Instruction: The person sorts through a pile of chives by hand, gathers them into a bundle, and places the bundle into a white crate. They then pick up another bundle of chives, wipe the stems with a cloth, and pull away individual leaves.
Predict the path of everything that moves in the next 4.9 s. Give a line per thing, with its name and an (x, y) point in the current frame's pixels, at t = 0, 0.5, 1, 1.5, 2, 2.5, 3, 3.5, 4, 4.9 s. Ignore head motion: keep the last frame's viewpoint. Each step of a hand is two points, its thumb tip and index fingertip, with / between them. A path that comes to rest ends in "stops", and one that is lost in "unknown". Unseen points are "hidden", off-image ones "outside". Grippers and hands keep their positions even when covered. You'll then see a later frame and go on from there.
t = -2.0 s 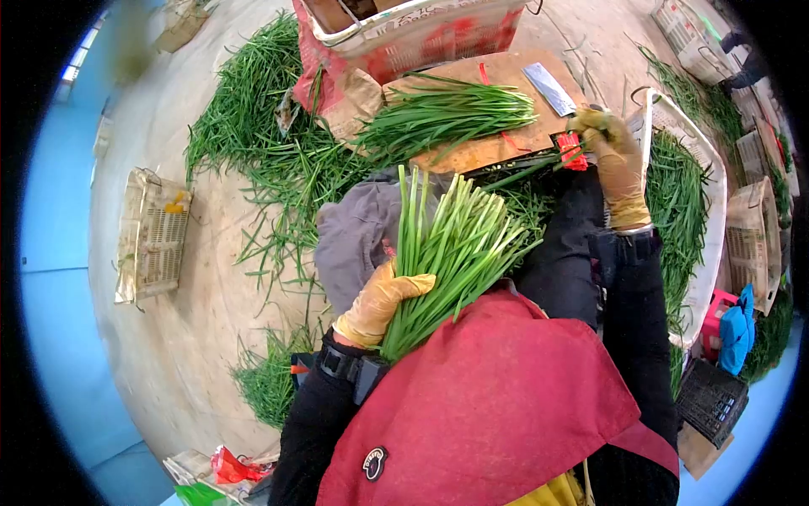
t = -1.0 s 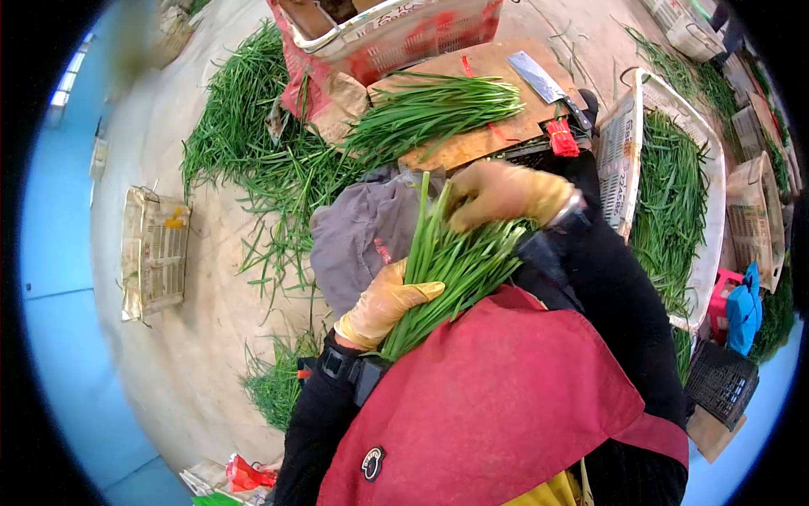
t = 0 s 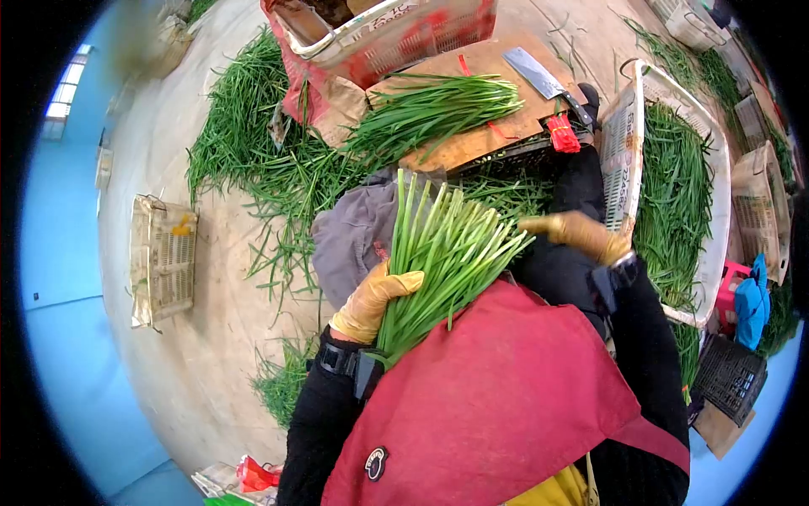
left hand: (421, 279)/(437, 255) (447, 247)/(457, 237) (417, 223)/(423, 216) (430, 220)/(424, 223) (437, 222)/(439, 207) (433, 216)/(434, 195) (447, 223)/(447, 205) (438, 211)/(435, 198) (429, 189)/(426, 186) (450, 190)/(449, 178)
right hand: (535, 229)/(518, 221) (458, 195)/(430, 168) (446, 197)/(426, 177) (445, 198)/(429, 183) (447, 208)/(428, 186) (451, 213)/(426, 183) (448, 210)/(430, 188) (446, 207)/(428, 190) (437, 207)/(425, 192) (445, 208)/(430, 183)

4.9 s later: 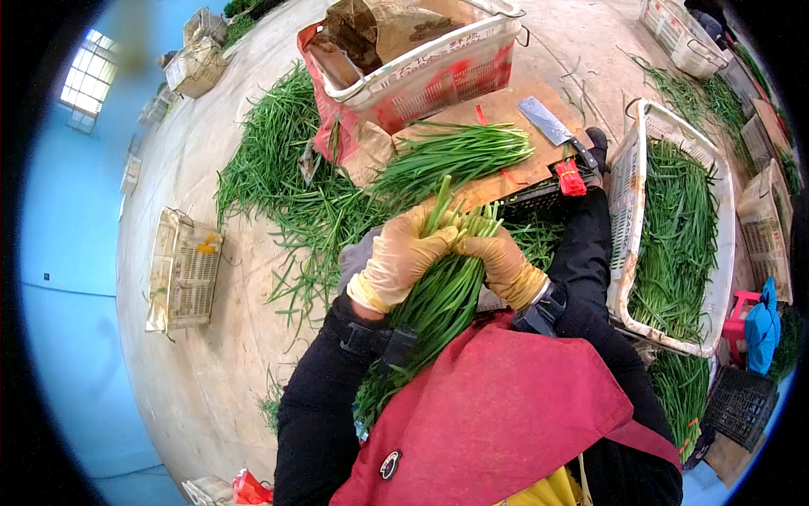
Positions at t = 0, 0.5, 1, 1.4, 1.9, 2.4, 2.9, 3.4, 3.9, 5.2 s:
bundle of green chives: (445, 293) (448, 292) (450, 294) (451, 295) (448, 292) (449, 288) (451, 289) (447, 289) (442, 284) (461, 266)
left hand: (460, 227)/(460, 217) (456, 221)/(454, 213) (453, 247)/(455, 227) (462, 243)/(463, 229) (460, 241)/(465, 222) (459, 231)/(455, 211) (467, 238)/(464, 219) (457, 245)/(454, 242) (461, 257)/(472, 218) (430, 254)/(487, 268)
right hand: (456, 242)/(444, 222) (457, 245)/(449, 230) (458, 245)/(448, 227) (464, 239)/(450, 221) (470, 231)/(459, 215) (467, 235)/(457, 217) (467, 236)/(452, 218) (472, 235)/(451, 213) (474, 230)/(455, 210) (545, 268)/(516, 229)

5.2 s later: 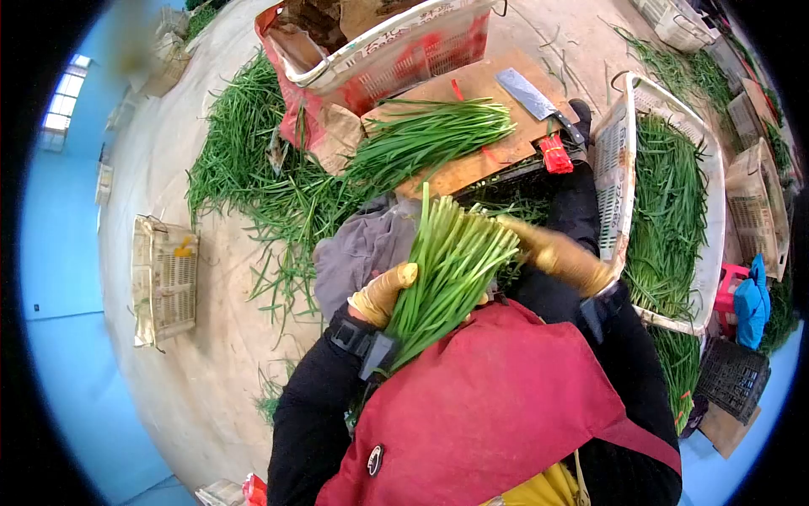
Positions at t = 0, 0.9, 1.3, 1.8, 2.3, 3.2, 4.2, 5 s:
bundle of green chives: (445, 272) (422, 327) (504, 277) (565, 196) (572, 261) (431, 244) (366, 283) (348, 306)
left hand: (410, 265)/(474, 267) (496, 262)/(511, 202) (473, 328)/(510, 246) (347, 286)/(347, 258) (551, 348)/(536, 190) (481, 265)/(416, 143) (351, 308)/(341, 265) (338, 333)/(322, 294)
right hand: (537, 266)/(502, 219) (442, 265)/(416, 225) (553, 209)/(539, 171) (720, 192)/(715, 153) (657, 224)/(662, 168) (364, 282)/(349, 197) (471, 255)/(469, 248) (497, 233)/(486, 208)

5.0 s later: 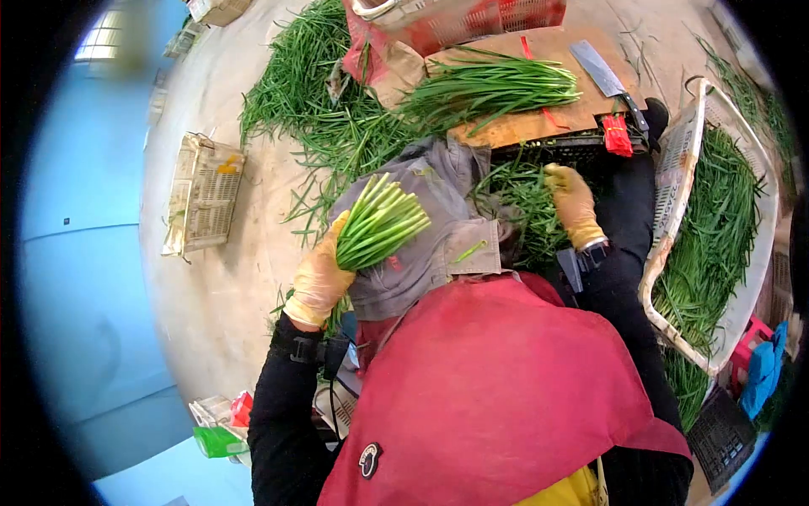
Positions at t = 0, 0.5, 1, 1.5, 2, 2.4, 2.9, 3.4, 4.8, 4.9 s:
bundle of green chives: (372, 230) (361, 235) (355, 240) (353, 254) (367, 244) (364, 254) (362, 285) (362, 272) (368, 259) (365, 258)
grey cloth: (427, 230) (427, 230) (441, 224) (407, 226) (427, 228) (413, 229) (436, 233) (417, 233) (429, 235) (421, 242)
left hand: (355, 256)/(348, 213) (350, 260)/(341, 227) (346, 261)/(336, 228) (344, 265)/(345, 217) (345, 269)/(345, 218) (344, 267)/(350, 219) (370, 321)/(382, 292) (368, 306)/(396, 283) (373, 304)/(385, 294) (375, 302)/(385, 294)
right hand: (543, 197)/(537, 169) (516, 207)/(505, 199) (533, 222)/(529, 218) (366, 255)/(368, 230) (465, 172)/(457, 177) (421, 221)/(421, 212) (492, 169)/(478, 160) (396, 220)/(395, 206) (399, 233)/(395, 194) (389, 233)/(393, 191)

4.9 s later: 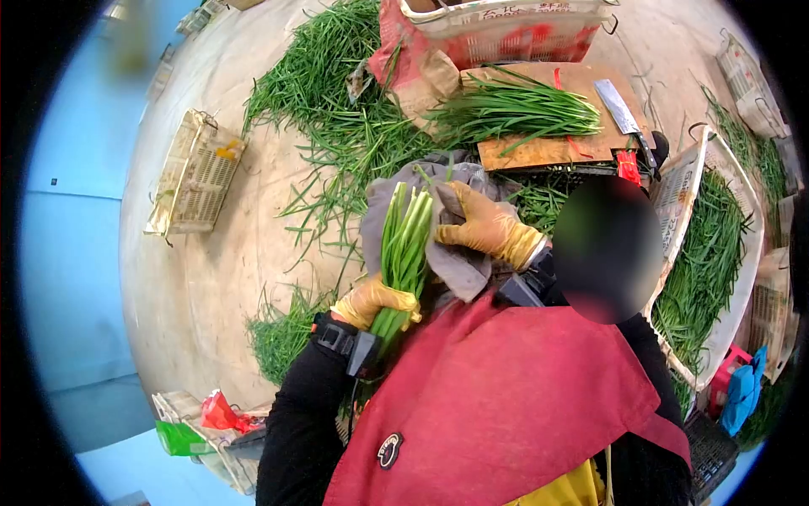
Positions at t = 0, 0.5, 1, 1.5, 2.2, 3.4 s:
bundle of green chives: (404, 253) (410, 252) (407, 251) (411, 250) (409, 254) (420, 261)
grey cloth: (449, 247) (465, 232) (453, 242) (454, 242) (451, 245) (459, 237)
left hand: (412, 300)/(418, 294) (415, 301)/(436, 273) (413, 299)/(421, 289) (415, 297)/(437, 273) (412, 301)/(434, 282) (426, 307)/(438, 276)
right hand: (436, 229)/(438, 189) (485, 192)/(487, 178) (428, 220)/(424, 187) (436, 199)/(438, 183) (429, 210)/(426, 189) (448, 227)/(439, 188)

